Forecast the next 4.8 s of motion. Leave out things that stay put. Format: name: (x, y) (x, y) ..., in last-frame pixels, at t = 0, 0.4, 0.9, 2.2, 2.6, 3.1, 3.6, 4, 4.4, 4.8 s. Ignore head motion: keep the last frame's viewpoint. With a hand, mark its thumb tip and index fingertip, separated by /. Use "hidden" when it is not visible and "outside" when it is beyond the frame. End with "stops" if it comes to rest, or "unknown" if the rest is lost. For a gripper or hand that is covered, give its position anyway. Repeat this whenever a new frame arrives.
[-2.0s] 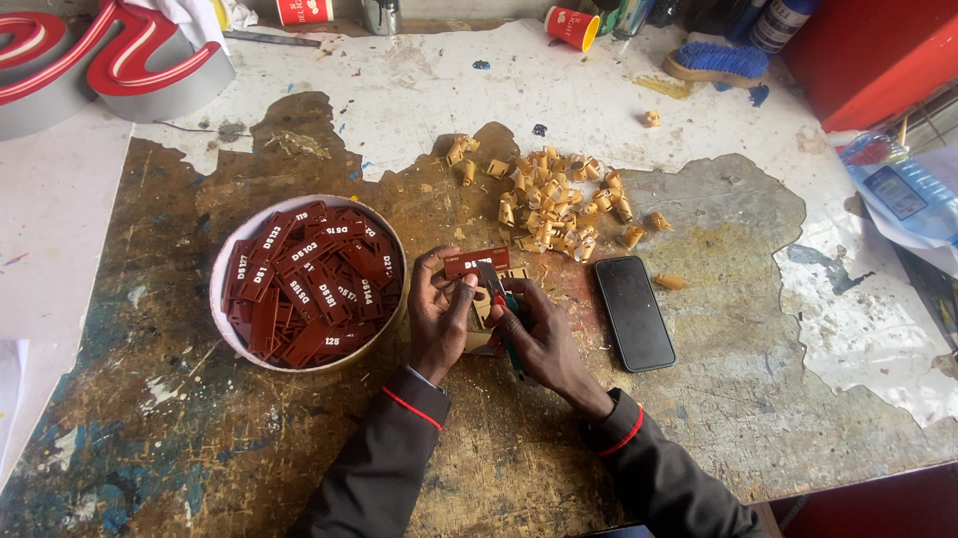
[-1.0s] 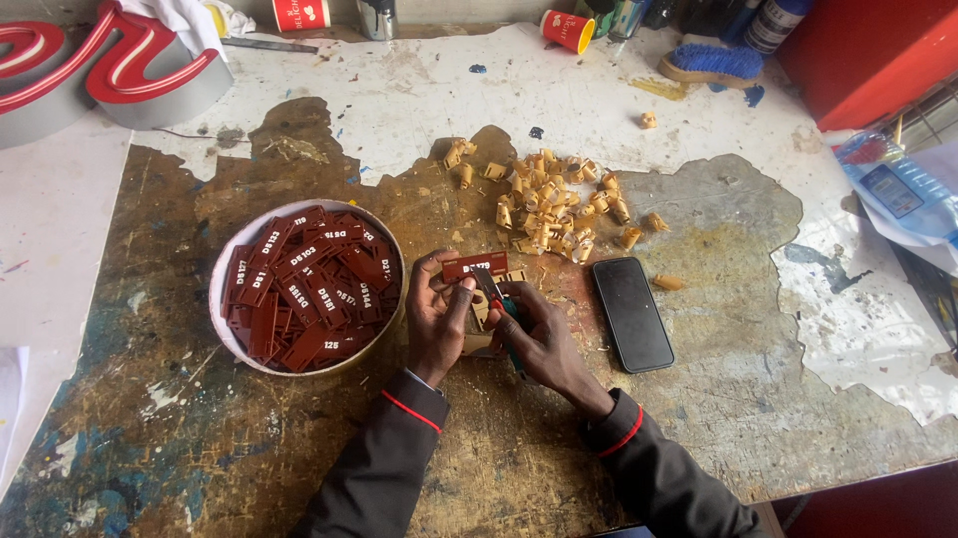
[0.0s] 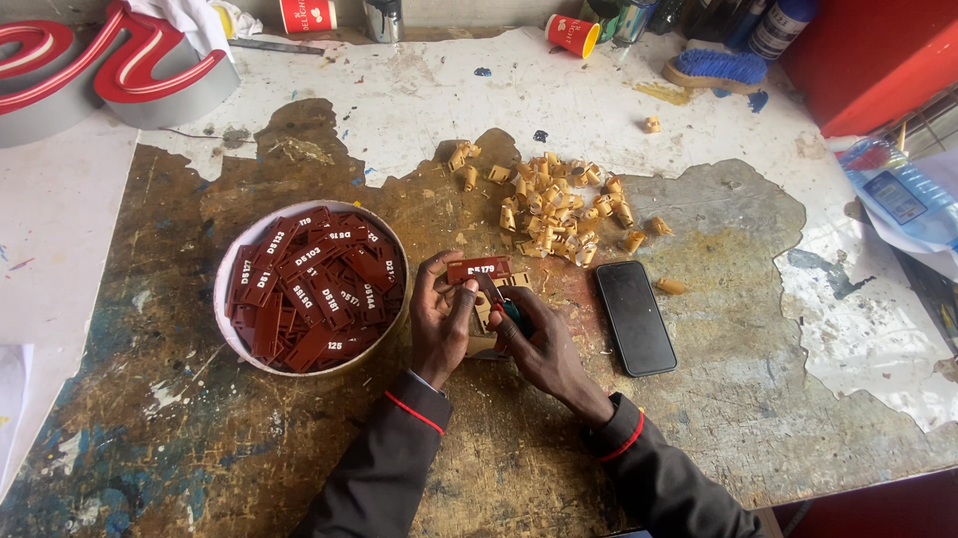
left hand: (469, 281)/(456, 253) (470, 283)/(456, 256) (468, 282)/(456, 258) (463, 281)/(457, 272) stops

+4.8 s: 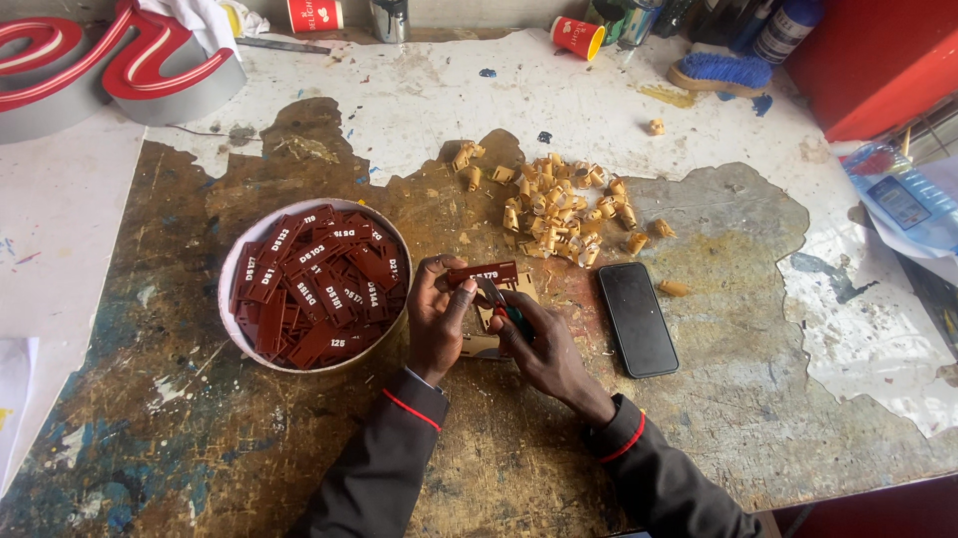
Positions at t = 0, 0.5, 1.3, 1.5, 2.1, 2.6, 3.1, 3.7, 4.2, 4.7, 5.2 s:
dark red tag marked DS 179: (482, 275) (480, 278) (479, 268) (473, 262) (456, 244) (502, 294) (497, 294) (507, 298) (498, 307) (527, 273) (502, 292)
teal and red utility knife: (512, 314) (511, 315) (515, 310) (518, 312) (511, 319) (547, 306) (547, 307) (552, 308) (546, 309) (574, 291) (548, 301)
left hand: (471, 282)/(462, 270) (472, 284)/(464, 274) (474, 288)/(460, 264) (470, 281)/(460, 258) (484, 282)/(455, 257) (508, 315)/(489, 305) (507, 305)/(494, 274) (507, 303)/(505, 293) (518, 316)/(515, 292) (452, 275)/(467, 262) (510, 309)/(497, 270)
right hand: (499, 318)/(489, 302) (494, 322)/(485, 304) (503, 315)/(494, 301) (501, 313)/(495, 302) (493, 327)/(484, 312) (529, 289)/(523, 278) (521, 308)/(523, 292) (525, 312)/(525, 289) (518, 312)/(519, 292) (549, 283)/(555, 264) (522, 300)/(526, 280)

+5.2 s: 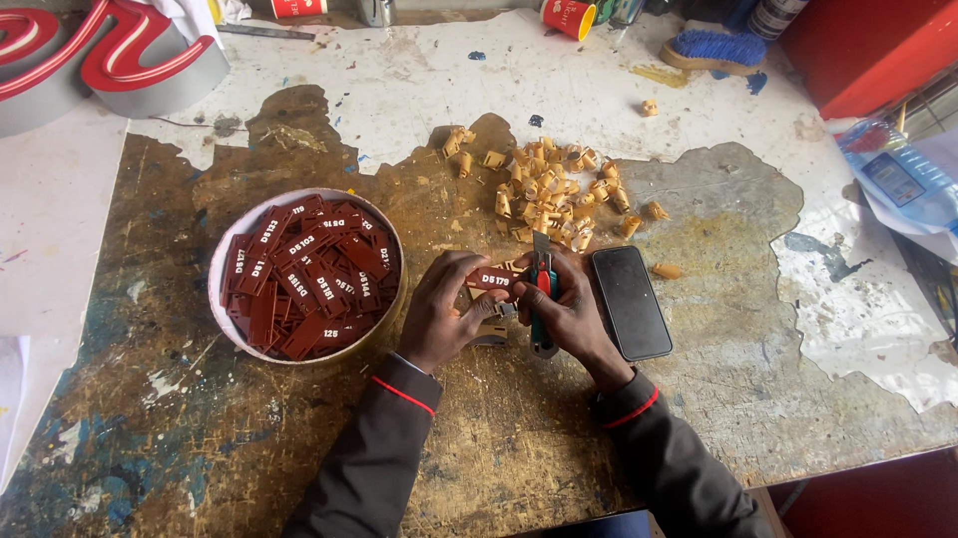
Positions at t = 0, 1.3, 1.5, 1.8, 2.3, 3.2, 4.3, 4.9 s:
dark red tag marked DS 179: (495, 279) (481, 277) (472, 275) (466, 272) (468, 276) (473, 275) (466, 261) (489, 273)
teal and red utility knife: (542, 287) (525, 301) (517, 305) (519, 301) (518, 301) (523, 299) (517, 304) (517, 304)
left hand: (504, 296)/(490, 257) (488, 270)/(477, 248) (480, 271)/(474, 243) (468, 279)/(447, 221) (458, 257)/(460, 252) (444, 253)/(463, 261) (450, 255)/(456, 248) (477, 268)/(482, 262)
right hand: (516, 287)/(519, 267) (503, 299)/(504, 277) (500, 306)/(496, 287) (504, 303)/(500, 277) (499, 305)/(495, 277) (504, 301)/(503, 279) (498, 303)/(495, 283) (495, 306)/(491, 280)

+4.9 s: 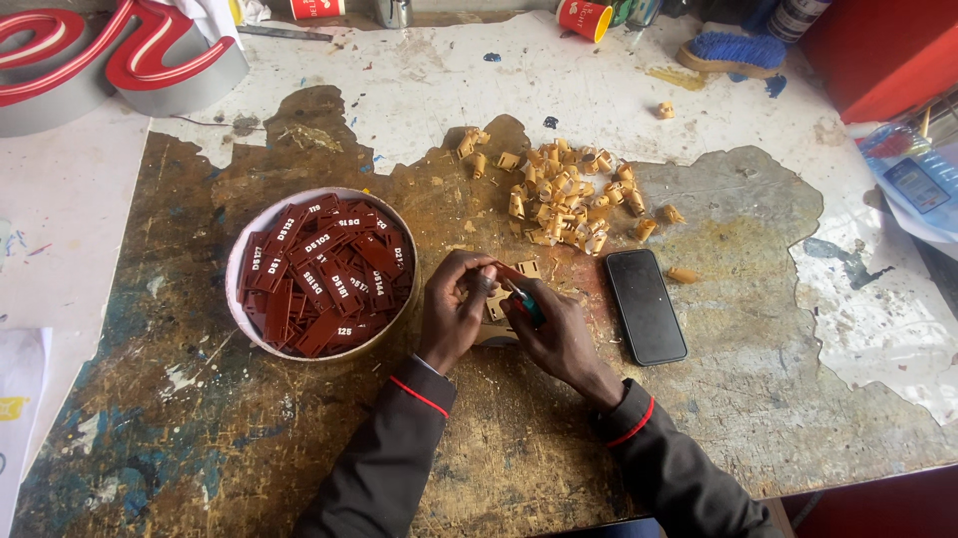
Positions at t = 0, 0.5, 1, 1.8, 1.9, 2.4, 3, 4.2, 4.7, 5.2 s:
dark red tag marked DS 179: (501, 273) (487, 255) (506, 268) (513, 263) (520, 258) (485, 251) (326, 240) stops
teal and red utility knife: (528, 305) (542, 291) (564, 283) (570, 286) (572, 283) (565, 285) (571, 282) (548, 294) (532, 319) (538, 310)
dark red tag with tan backing paper: (494, 296) (494, 296) (494, 296) (494, 296) (494, 296) (494, 296) (494, 296) (496, 282) (473, 262) (486, 281)
left hand: (489, 268)/(495, 262) (459, 257)/(466, 244) (475, 266)/(479, 254) (506, 285)/(507, 266) (504, 279)/(510, 270) (477, 260)/(492, 248) (490, 271)/(488, 258) (503, 278)/(505, 274) (496, 276)/(464, 232) (496, 281)/(483, 280)
right hand: (507, 307)/(504, 280) (517, 294)/(521, 281) (536, 272)/(541, 258) (540, 273)/(543, 273) (543, 270)/(547, 268) (540, 273)/(541, 272) (548, 263)/(546, 269) (520, 290)/(527, 277) (525, 284)/(507, 294) (513, 290)/(507, 277)

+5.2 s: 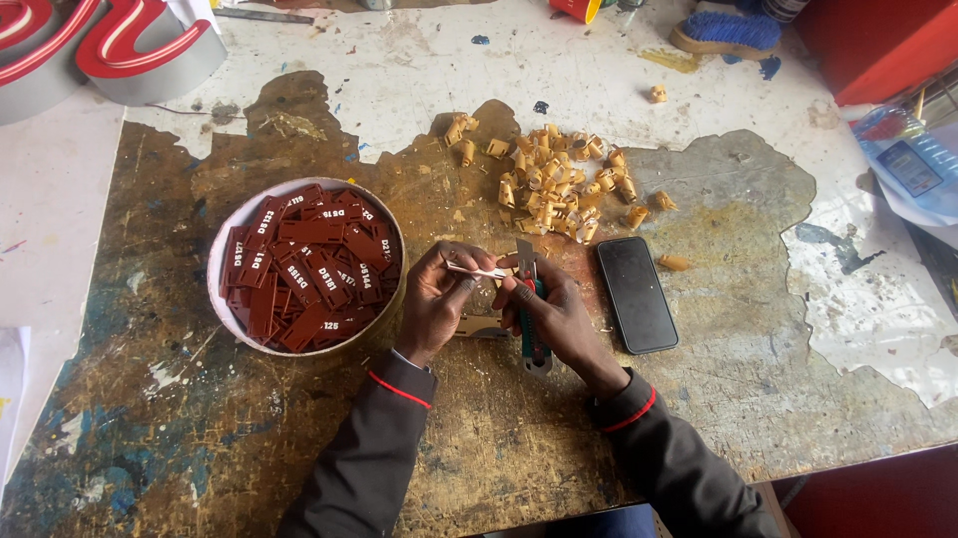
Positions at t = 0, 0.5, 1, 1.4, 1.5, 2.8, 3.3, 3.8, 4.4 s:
teal and red utility knife: (530, 299) (525, 310) (524, 315) (524, 317) (525, 318) (535, 326) (531, 329) (551, 304) (540, 320)
dark red tag with tan backing paper: (476, 271) (466, 263) (471, 266) (470, 267) (470, 267) (482, 272) (484, 272) (500, 277) (476, 256)
left hand: (487, 271)/(474, 270) (476, 256)/(465, 249) (483, 263)/(471, 254) (483, 263)/(471, 256) (482, 263)/(470, 256) (509, 276)/(496, 267) (494, 268)/(495, 258) (474, 269)/(523, 252) (471, 267)/(475, 239)
right hand: (504, 280)/(499, 266) (519, 273)/(498, 286) (514, 276)/(496, 301) (513, 277)/(496, 302) (514, 277)/(497, 303) (511, 274)/(506, 312) (509, 291)/(501, 311) (514, 279)/(521, 281) (502, 313)/(511, 313)

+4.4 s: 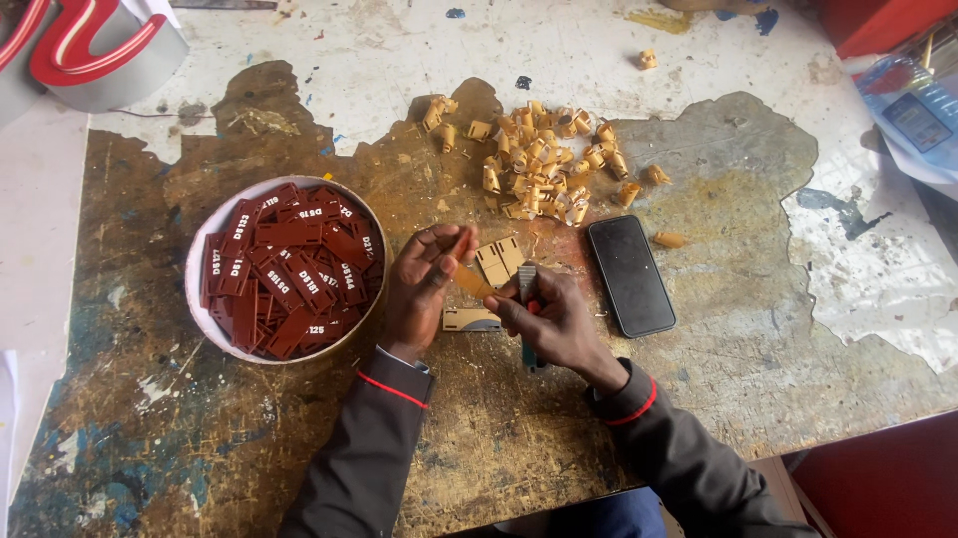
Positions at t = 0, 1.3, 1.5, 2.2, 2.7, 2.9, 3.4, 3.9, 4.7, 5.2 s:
teal and red utility knife: (528, 311) (522, 286) (509, 299) (510, 276) (513, 274) (513, 277) (504, 283) (515, 279) (510, 277) (539, 279)
dark red tag with tan backing paper: (458, 248) (473, 259) (468, 253) (474, 273) (474, 273) (472, 277) (469, 280) (466, 263) (459, 263) (493, 273)
tan strip of backing paper: (473, 282) (479, 177) stops
left hand: (454, 260)/(458, 230) (451, 249)/(465, 240) (459, 250)/(467, 236) (483, 264)/(490, 274) (486, 265)/(491, 275) (484, 266)/(491, 276) (481, 269)/(487, 283) (477, 261)/(485, 258) (465, 252)/(477, 255) (490, 267)/(513, 256)
right hand: (489, 306)/(498, 305) (499, 278)/(503, 271) (479, 295)/(478, 288) (502, 271)/(496, 277) (501, 271)/(495, 278) (501, 274)/(497, 273) (493, 276)/(489, 280) (503, 272)/(497, 275) (499, 274)/(494, 275) (509, 262)/(513, 252)

